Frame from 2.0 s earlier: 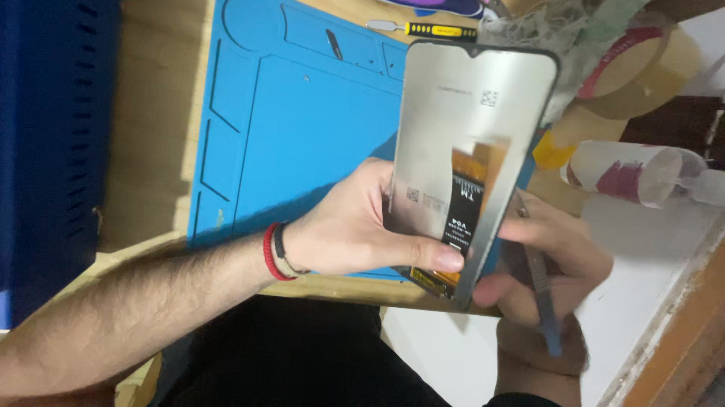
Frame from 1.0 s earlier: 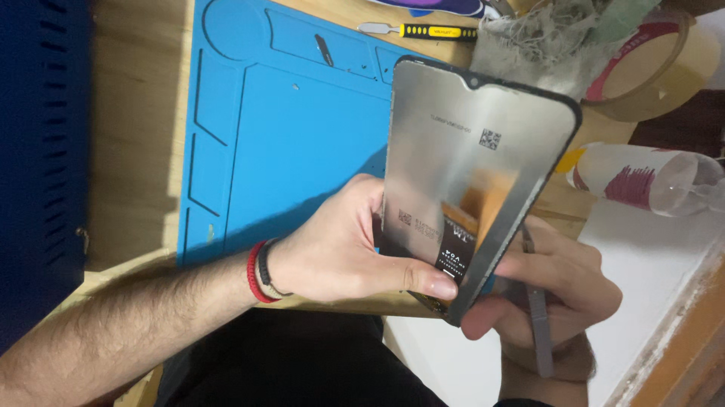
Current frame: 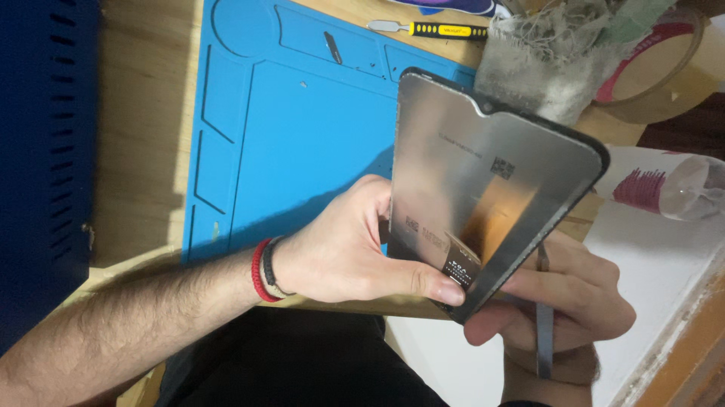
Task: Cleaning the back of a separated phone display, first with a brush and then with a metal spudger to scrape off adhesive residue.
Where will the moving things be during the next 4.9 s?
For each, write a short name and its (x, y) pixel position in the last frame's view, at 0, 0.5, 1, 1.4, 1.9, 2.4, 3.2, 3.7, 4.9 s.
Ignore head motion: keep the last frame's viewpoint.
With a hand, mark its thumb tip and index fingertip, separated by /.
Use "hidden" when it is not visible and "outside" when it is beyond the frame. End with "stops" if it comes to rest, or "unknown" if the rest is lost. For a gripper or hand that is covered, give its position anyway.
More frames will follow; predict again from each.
silver-backed phone display: (476, 192) (475, 192) (474, 189) (473, 189) (473, 189) (470, 186) (435, 162) (436, 165) (427, 141)
flat metal scraping tool: (545, 308) (544, 306) (543, 304) (543, 304) (544, 304) (543, 302) (522, 287) (520, 286) (624, 256)
left hand: (460, 299)/(446, 287) (458, 297)/(442, 288) (457, 296)/(449, 283) (456, 296)/(449, 284) (457, 294)/(450, 283) (457, 296)/(446, 285) (449, 249)/(452, 243) (449, 240)/(469, 225) (454, 234)/(422, 243)
right hand: (470, 326)/(505, 275) (468, 321)/(500, 273) (467, 320)/(500, 273) (466, 320)/(501, 270) (467, 321)/(505, 270) (473, 323)/(499, 262) (447, 326)/(489, 230) (448, 315)/(485, 223) (562, 215)/(535, 171)

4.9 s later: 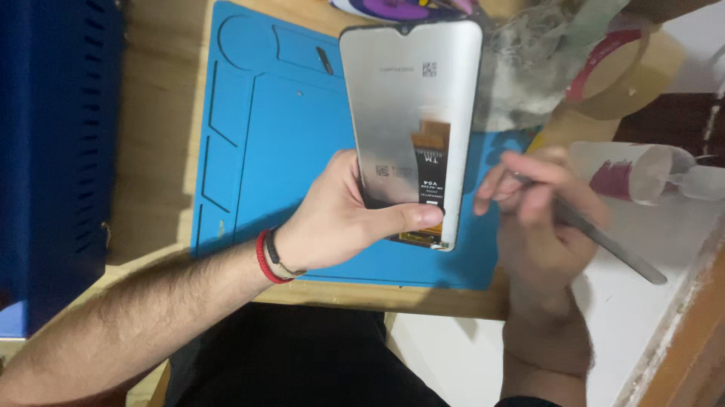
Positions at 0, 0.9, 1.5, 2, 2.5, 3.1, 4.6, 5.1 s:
silver-backed phone display: (410, 136) (371, 99) (448, 217) (406, 232) (401, 216) (406, 218) (409, 221) (408, 228)
flat metal scraping tool: (589, 228) (528, 215) (584, 223) (561, 177) (587, 212) (574, 204) (578, 192) (583, 198)
left hand: (439, 217)/(411, 228) (424, 232)/(426, 167) (422, 183)/(464, 181) (450, 226)/(439, 193) (438, 192)/(431, 169) (442, 204)/(426, 185) (439, 198)/(453, 186) (440, 208)/(449, 198)
right hand: (533, 195)/(508, 160) (505, 172)/(472, 163) (542, 177)/(518, 193) (601, 176)/(549, 157) (523, 203)/(502, 185) (502, 215)/(502, 193) (481, 182)/(509, 180) (479, 189)/(513, 192)

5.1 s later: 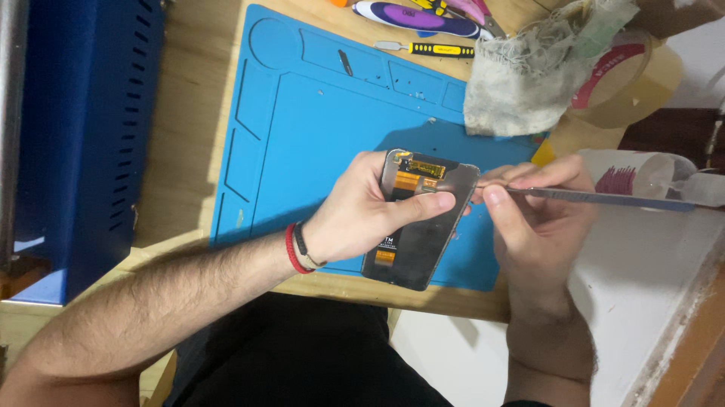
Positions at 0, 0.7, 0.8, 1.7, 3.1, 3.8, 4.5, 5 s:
flat metal scraping tool: (587, 197) (576, 189) (578, 189) (569, 194) (567, 195) (561, 201) (563, 199) (560, 193)
left hand: (451, 201)/(459, 193) (450, 192)/(467, 186) (449, 192)/(463, 189) (441, 183)/(450, 172) (443, 183)/(445, 179) (439, 183)/(440, 177) (439, 183)/(438, 176) (438, 178)/(442, 166)
right hand: (488, 187)/(521, 190) (489, 177)/(516, 180) (488, 177)/(514, 181) (473, 184)/(503, 186) (480, 182)/(497, 179) (472, 184)/(489, 185) (469, 187)/(489, 191) (471, 184)/(486, 184)

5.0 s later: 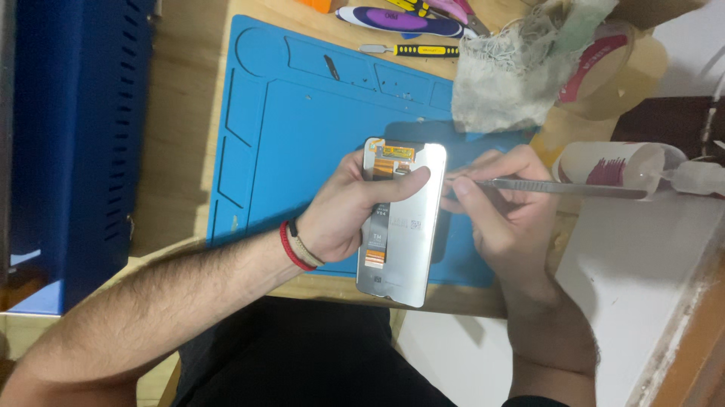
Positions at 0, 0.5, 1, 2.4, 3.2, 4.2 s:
silver-backed phone display: (401, 220) (400, 221) (399, 218) (394, 204) (397, 168) (396, 166)
left hand: (425, 177)/(429, 165) (423, 178)/(426, 164) (422, 171)/(429, 169) (416, 159)/(419, 156) (417, 168)/(397, 130) (417, 164)/(421, 146)
right hand: (459, 181)/(473, 181) (457, 182)/(474, 184) (450, 189)/(467, 189) (445, 188)/(463, 187) (460, 179)/(477, 173) (452, 188)/(474, 187)

